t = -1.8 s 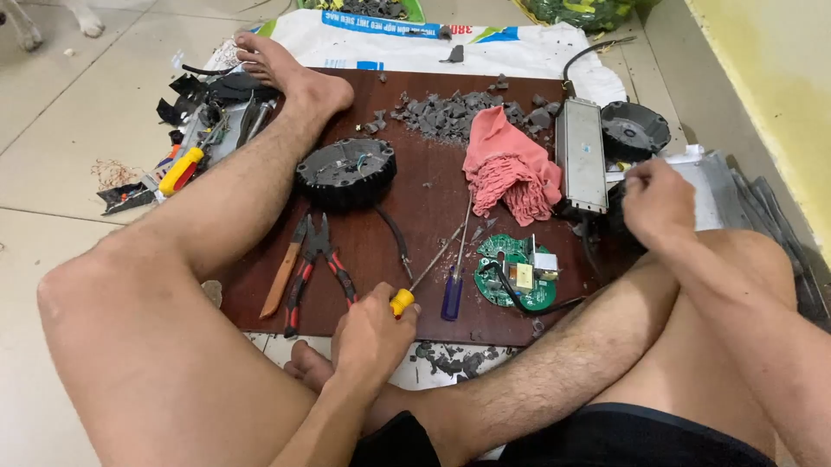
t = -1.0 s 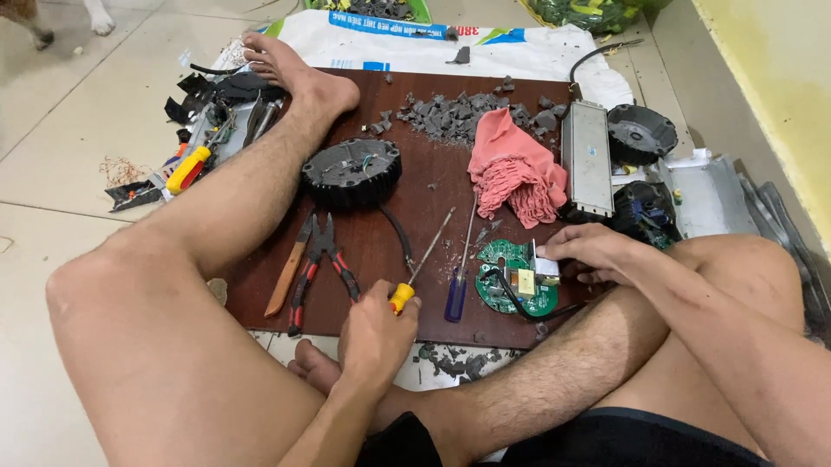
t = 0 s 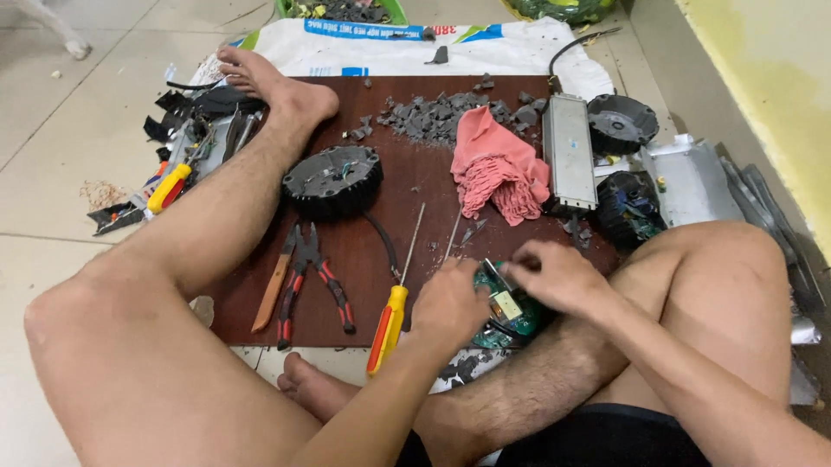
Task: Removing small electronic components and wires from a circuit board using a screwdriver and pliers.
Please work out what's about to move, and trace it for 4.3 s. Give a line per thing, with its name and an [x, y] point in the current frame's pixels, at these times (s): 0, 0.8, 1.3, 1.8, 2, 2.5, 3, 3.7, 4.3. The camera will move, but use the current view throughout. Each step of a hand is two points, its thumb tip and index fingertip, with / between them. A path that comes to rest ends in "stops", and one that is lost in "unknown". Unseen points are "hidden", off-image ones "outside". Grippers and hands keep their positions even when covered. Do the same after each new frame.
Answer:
round green circuit board: [501, 304] [492, 308] [489, 295] [499, 281] [497, 278] [513, 241] [527, 220] [520, 231] [518, 240]
yellow and red handled screwdriver: [399, 292] [399, 292] [399, 292] [400, 289] [387, 277] [398, 279] stops
blue handled screwdriver: [452, 240] [452, 240] [452, 240] [452, 240] [452, 240] [440, 273] [458, 266] [454, 248] hidden
right hand: [505, 270]/[518, 265] [497, 291]/[512, 268] [499, 278]/[510, 261] [495, 271]/[520, 246] [496, 268]/[534, 255] [513, 238]/[538, 196] [527, 232]/[524, 199] [521, 241]/[521, 201] [521, 246]/[514, 220]

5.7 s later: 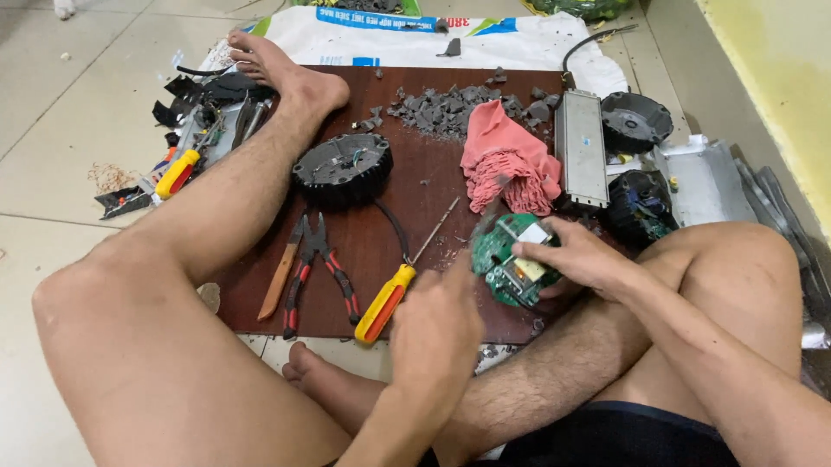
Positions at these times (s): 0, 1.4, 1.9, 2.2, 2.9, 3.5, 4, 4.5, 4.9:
round green circuit board: [514, 258] [522, 225] [518, 226] [518, 244] [516, 245] [509, 235] [514, 254] stops
blue handled screwdriver: [470, 244] [468, 292] stops
red and black pliers: [317, 262] [314, 251] [366, 262] [449, 238] [472, 234] [468, 223] [462, 251] [461, 250] [376, 271]
left hand: [223, 42]/[235, 56] [231, 39]/[236, 57] [224, 46]/[239, 65] [232, 50]/[237, 69] [232, 41]/[242, 64] [243, 39]/[252, 61] [234, 46]/[242, 60] stops
right hand: [516, 251]/[521, 241] [516, 245]/[539, 209] [516, 246]/[532, 216] [514, 252]/[528, 225] [513, 255]/[534, 228] [498, 254]/[530, 231] [559, 185]/[550, 210] [564, 213]/[546, 219] [609, 181]/[612, 189]

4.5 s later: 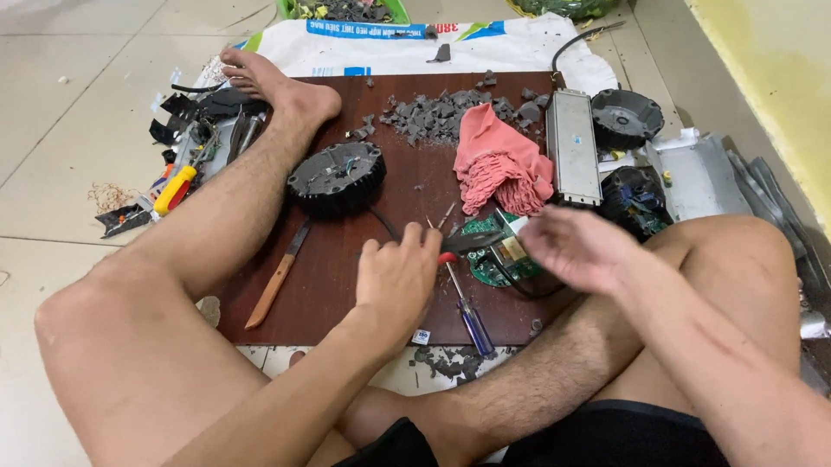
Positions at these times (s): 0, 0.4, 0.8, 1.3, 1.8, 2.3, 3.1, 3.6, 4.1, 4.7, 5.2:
round green circuit board: [504, 249] [504, 249] [497, 253] [523, 210] [528, 217] [518, 215] [520, 219] stops
yellow and red handled screwdriver: [445, 217] [445, 217] [445, 217] [408, 290] [410, 290] [415, 297] stops
blue handled screwdriver: [461, 297] [461, 297] [461, 297] [461, 297] [461, 297] [461, 297] [482, 272] [480, 245] [485, 235] [485, 238] [484, 231]
red and black pliers: [447, 252] [357, 276] [364, 264] [362, 297] stops
left hand: [220, 56]/[229, 71] [221, 57]/[229, 70] [217, 57]/[225, 70] [217, 57]/[224, 67] [217, 58]/[226, 70] [216, 56]/[225, 70] [219, 60]/[227, 75] [220, 59]/[231, 75] [465, 241]/[479, 248] [461, 240]/[476, 253] [454, 233]/[475, 241]
right hand: [555, 209]/[538, 216] [599, 176]/[603, 183] [509, 244]/[534, 226] [533, 230]/[543, 199] [539, 238]/[547, 207] [527, 227]/[535, 203] [523, 237]/[535, 219] [524, 240]/[534, 220] [508, 241]/[526, 222] stops

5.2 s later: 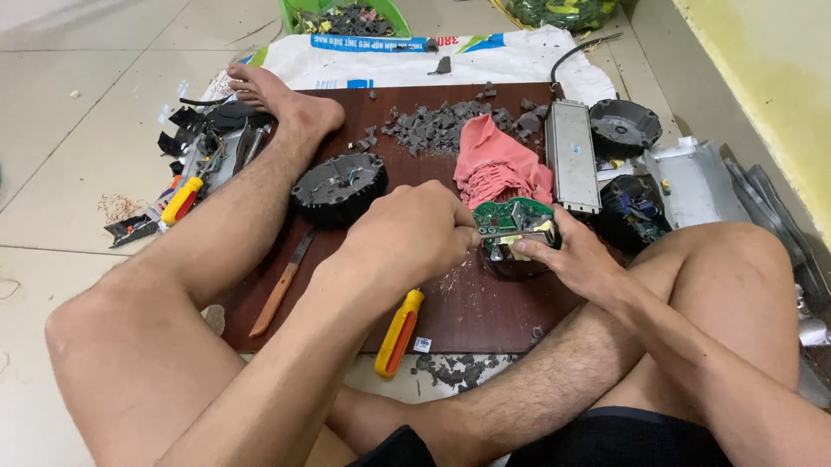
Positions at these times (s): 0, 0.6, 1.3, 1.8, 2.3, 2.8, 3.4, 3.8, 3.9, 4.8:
blue handled screwdriver: [483, 236] [483, 238] [505, 242] [525, 240] [520, 243] [498, 265] [510, 266] [517, 267] [515, 266] [497, 245]
left hand: [452, 237]/[473, 245] [453, 240]/[473, 248] [470, 240]/[479, 249] [495, 288]/[499, 285] [492, 279]/[499, 282] [493, 287]/[500, 276] [511, 272]/[519, 284] [509, 296]/[512, 271] [512, 297]/[514, 273] [466, 257]/[487, 273]
right hand: [504, 246]/[522, 227] [506, 245]/[524, 228] [505, 249]/[520, 233] [529, 239]/[535, 217] [518, 239]/[533, 219] [513, 239]/[535, 223] [524, 254]/[531, 220] [522, 239]/[533, 225] [521, 239]/[544, 225] [521, 239]/[548, 225]

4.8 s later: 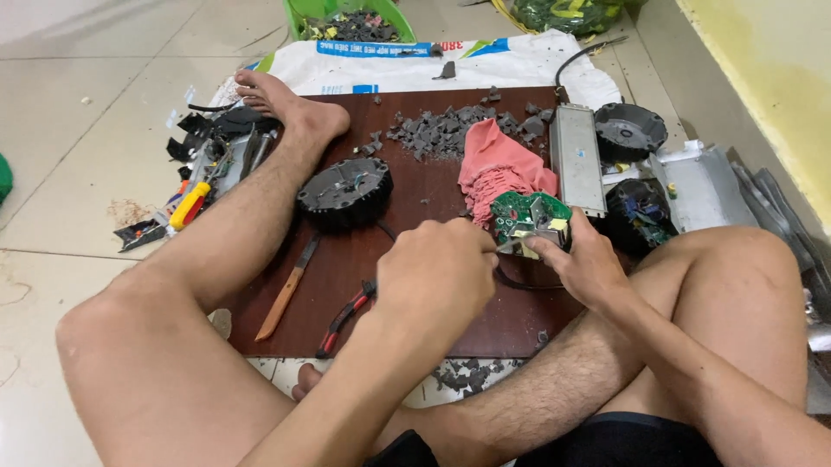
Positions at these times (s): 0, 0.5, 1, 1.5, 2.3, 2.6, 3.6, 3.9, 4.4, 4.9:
round green circuit board: [531, 223] [531, 231] [524, 239] [522, 232] [498, 240] [513, 306] [494, 267] [492, 271] [495, 266] [506, 263]
blue handled screwdriver: [500, 248] [518, 244] [496, 242] [468, 247] [429, 243] [444, 275] [441, 294] [454, 309] [453, 300] [500, 308]
left hand: [470, 260]/[491, 276] [471, 266]/[480, 265] [461, 255]/[468, 251] [452, 262]/[463, 254] [413, 250]/[426, 246] [417, 283]/[438, 278] [428, 307]/[430, 308] [455, 323]/[458, 326] [452, 324]/[460, 323] [503, 322]/[507, 315]
right hand: [524, 242]/[551, 228] [514, 246]/[531, 227] [516, 262]/[526, 222] [512, 251]/[529, 229] [496, 234]/[508, 212] [500, 252]/[506, 267] [495, 277]/[519, 231] [506, 265]/[510, 235] [507, 265]/[532, 250] [516, 259]/[549, 255]

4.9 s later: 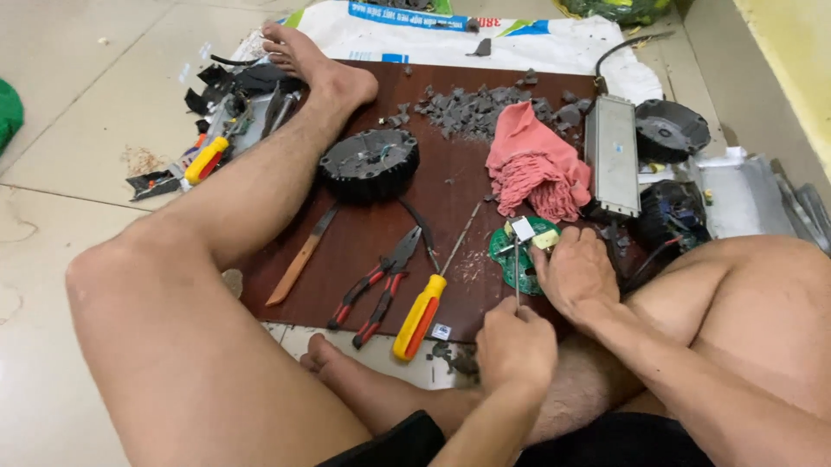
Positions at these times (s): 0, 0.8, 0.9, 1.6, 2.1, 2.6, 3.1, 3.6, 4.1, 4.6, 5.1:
round green circuit board: [523, 254] [515, 255] [514, 255] [512, 263] [515, 267] [512, 267] [512, 262] [510, 259] [518, 261] stops
blue handled screwdriver: [518, 300] [482, 290] [495, 301] [457, 292] [455, 304] [429, 281] [443, 290] [439, 294] [493, 250] [487, 290] [489, 300]
left hand: [521, 315]/[524, 308] [482, 306]/[486, 307] [501, 311]/[505, 308] [459, 302]/[458, 301] [460, 316]/[456, 310] [415, 296]/[422, 296] [423, 303]/[430, 309] [421, 308]/[425, 314] [460, 242]/[454, 240] [498, 334]/[473, 288] [495, 345]/[470, 298]
right hand: [535, 251]/[569, 250] [524, 258]/[556, 249] [524, 259]/[556, 251] [513, 258]/[508, 226] [516, 268]/[514, 225] [524, 265]/[534, 240] [523, 261]/[540, 241] [521, 260]/[540, 241] [524, 263]/[547, 243] [526, 266]/[553, 248] [528, 265]/[556, 244]

